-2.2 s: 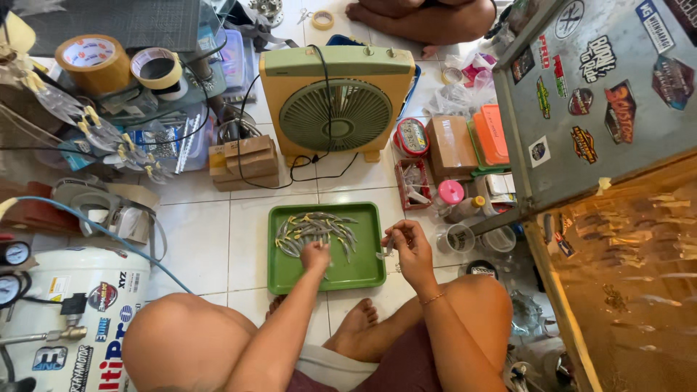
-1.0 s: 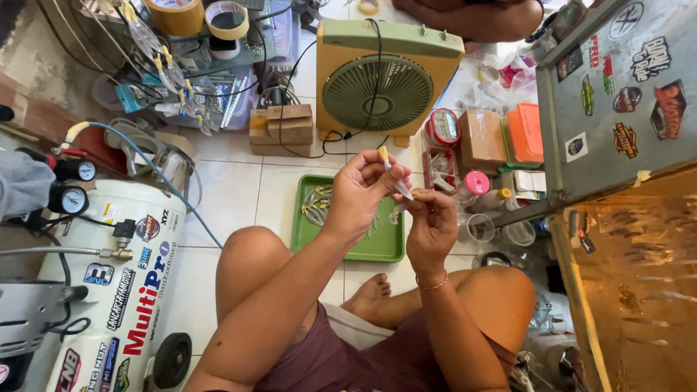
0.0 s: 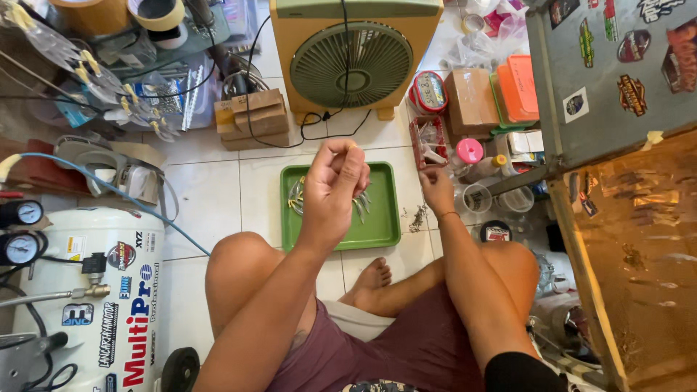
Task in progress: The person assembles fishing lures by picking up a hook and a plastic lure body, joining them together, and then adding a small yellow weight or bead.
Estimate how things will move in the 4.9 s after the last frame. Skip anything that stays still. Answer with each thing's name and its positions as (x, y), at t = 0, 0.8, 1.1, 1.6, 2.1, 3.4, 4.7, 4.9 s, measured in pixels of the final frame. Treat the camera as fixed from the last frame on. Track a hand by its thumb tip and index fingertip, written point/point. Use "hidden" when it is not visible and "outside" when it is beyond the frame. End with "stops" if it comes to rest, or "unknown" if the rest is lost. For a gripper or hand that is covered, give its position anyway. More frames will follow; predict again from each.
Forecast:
translucent lure with yellow taped lip: (359, 164) (342, 143) (344, 150) (339, 154) (341, 147) (364, 183) (373, 196) (373, 195)
left hand: (357, 153)/(367, 151) (338, 144)/(353, 144) (348, 143)/(360, 148) (333, 149)/(346, 141) (345, 147)/(350, 140) (362, 185)/(366, 174) (368, 199)/(371, 195) (364, 197)/(370, 198)
right hand: (420, 176)/(425, 174) (422, 216)/(420, 215) (424, 207)/(424, 204) (420, 211)/(420, 208) (419, 206)/(423, 205) (391, 188)/(395, 182) (385, 192)/(388, 188) (382, 194)/(385, 189)

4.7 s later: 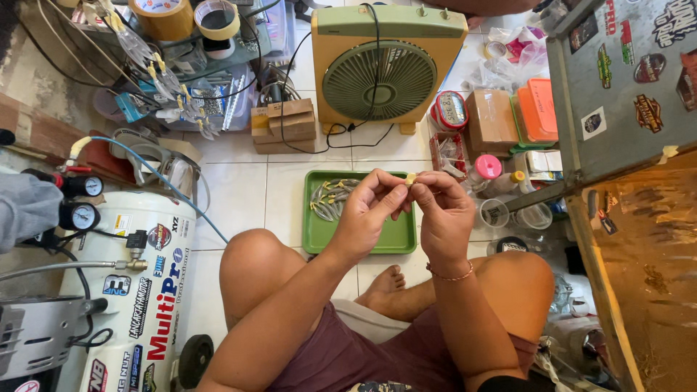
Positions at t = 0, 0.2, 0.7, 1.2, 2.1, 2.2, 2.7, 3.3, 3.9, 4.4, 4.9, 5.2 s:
translucent lure with yellow taped lip: (406, 186) (407, 185) (407, 186) (400, 186) (419, 198) (420, 198) (418, 191) (411, 195) (418, 197) stops
left hand: (402, 188)/(404, 185) (399, 185)/(404, 188) (404, 188)/(403, 191) (398, 186)/(399, 190) (416, 193)/(419, 196) (416, 193)/(419, 196) (420, 195)/(417, 196) stops
right hand: (418, 184)/(420, 180) (416, 185)/(418, 181) (418, 188)/(423, 183) (412, 185)/(412, 177) (436, 186)/(430, 178) (436, 186)/(432, 179) (431, 185)/(432, 181) (423, 193)/(427, 189) (434, 186)/(429, 181) (428, 188)/(421, 183) (426, 193)/(418, 188) (425, 196)/(423, 185)

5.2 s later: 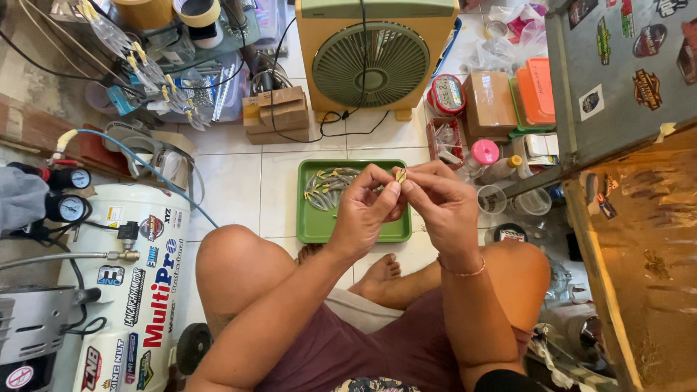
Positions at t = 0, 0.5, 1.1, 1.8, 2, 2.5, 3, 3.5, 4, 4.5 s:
translucent lure with yellow taped lip: (398, 226) (393, 213) (395, 166) (401, 176) (410, 206) (393, 203) (376, 200) (359, 197) hidden hidden
translucent lure with yellow taped lip: (399, 181) (402, 174) (416, 153) (416, 163) (406, 185) (392, 186) (377, 188) (363, 189) hidden hidden
translucent lure with yellow taped lip: hidden hidden hidden (368, 136) (380, 133) (366, 171) (353, 165) (352, 171) (355, 170) (353, 163)
left hand: (397, 186)/(396, 187) (397, 177)/(397, 175) (354, 219)/(335, 219) (363, 136)/(360, 124) (368, 129)/(372, 114) (346, 162)/(353, 148) (336, 159)/(343, 147) (338, 160)/(355, 152) (350, 165)/(359, 164) (332, 149)/(341, 157)
right hand: (405, 183)/(402, 171) (404, 169)/(399, 164) (437, 145)/(428, 141) (424, 148)/(423, 136) (412, 162)/(413, 148) (388, 189)/(392, 178) (377, 189)/(381, 179) (385, 186)/(383, 157) (449, 214)/(453, 213) (448, 221)/(451, 223)

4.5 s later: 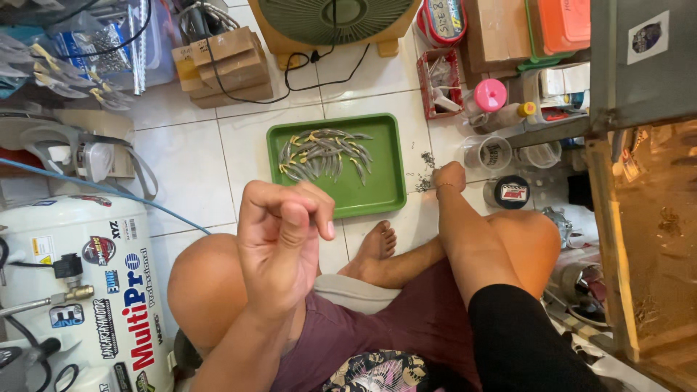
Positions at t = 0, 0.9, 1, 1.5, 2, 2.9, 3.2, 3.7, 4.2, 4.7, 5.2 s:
translucent lure with yellow taped lip: (326, 210) (320, 184) (320, 189) (333, 210) (349, 219) (355, 212) (358, 215) (359, 213) (360, 215) (336, 208) (361, 215)
left hand: (292, 203)/(308, 206) (312, 194)/(333, 184) (315, 196)/(333, 188) (323, 207)/(339, 192) (342, 220)/(348, 213) (346, 212)/(351, 212) (354, 216)/(354, 214) (354, 214)/(355, 216) (363, 219)/(361, 219) (330, 205)/(341, 201) (350, 215)/(363, 196)
right hand: (438, 170)/(442, 171) (435, 163)/(440, 166) (434, 150)/(440, 152) (386, 172)/(382, 165) (357, 226)/(359, 225) (361, 214)/(363, 217) (365, 217)/(367, 222) (383, 209)/(384, 205) (382, 207)/(374, 204) (338, 226)/(335, 207) (364, 237)/(360, 225)

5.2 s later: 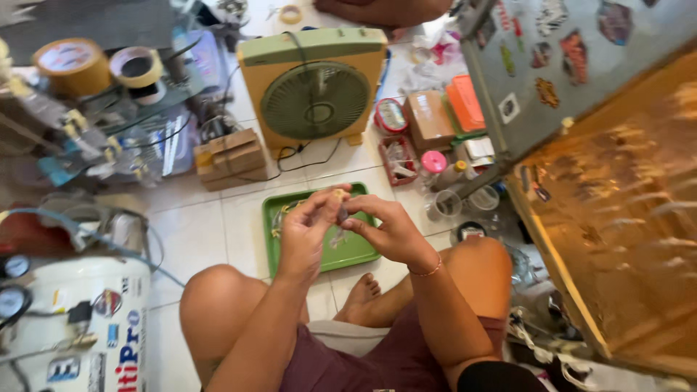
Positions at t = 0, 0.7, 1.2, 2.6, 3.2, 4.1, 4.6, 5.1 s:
translucent lure with yellow taped lip: (337, 238) (601, 188) (623, 260) (196, 215) (145, 181) (143, 185) (152, 187) hidden
translucent lure with yellow taped lip: (341, 221) (666, 156) outside (162, 175) (107, 150) (103, 151) (121, 162) hidden
translucent lure with yellow taped lip: (343, 204) outside outside (107, 126) (42, 105) (35, 103) (50, 108) hidden
left hand: (335, 199)/(343, 191) (259, 186)/(275, 221) (263, 182)/(277, 206) (118, 140)/(137, 127) (34, 106)/(55, 93) (29, 101)/(51, 94) (67, 124)/(67, 121) (115, 119)/(133, 111)
right hand: (347, 223)/(343, 214) outside/(693, 131) outside (329, 303)/(326, 297) (322, 303)/(320, 297) (322, 302)/(321, 296) (322, 303)/(321, 296) (327, 291)/(328, 292)

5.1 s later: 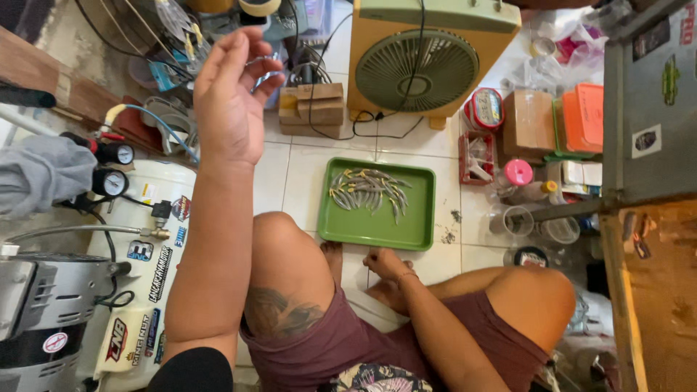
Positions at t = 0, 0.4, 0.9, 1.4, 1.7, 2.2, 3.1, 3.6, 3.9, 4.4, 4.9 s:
translucent lure with yellow taped lip: hidden hidden (396, 202) (398, 148) (380, 141) (382, 135) stops
left hand: (239, 38)/(255, 33) (376, 137)/(393, 141) (361, 125)/(372, 124) (390, 140)/(374, 129) (386, 137)/(403, 139) (377, 128)/(386, 143) (383, 127)/(394, 138) (379, 131)/(392, 137) (382, 129)/(393, 130) stops
right hand: (364, 258)/(364, 259) (381, 234)/(379, 229) (391, 213)/(400, 211) (392, 165)/(400, 161) (416, 159)/(422, 153) (455, 219)/(458, 214) (451, 205)/(452, 204) (454, 211)/(453, 209) (455, 208)/(455, 204) (456, 207)/(456, 204) (449, 207)/(452, 200)

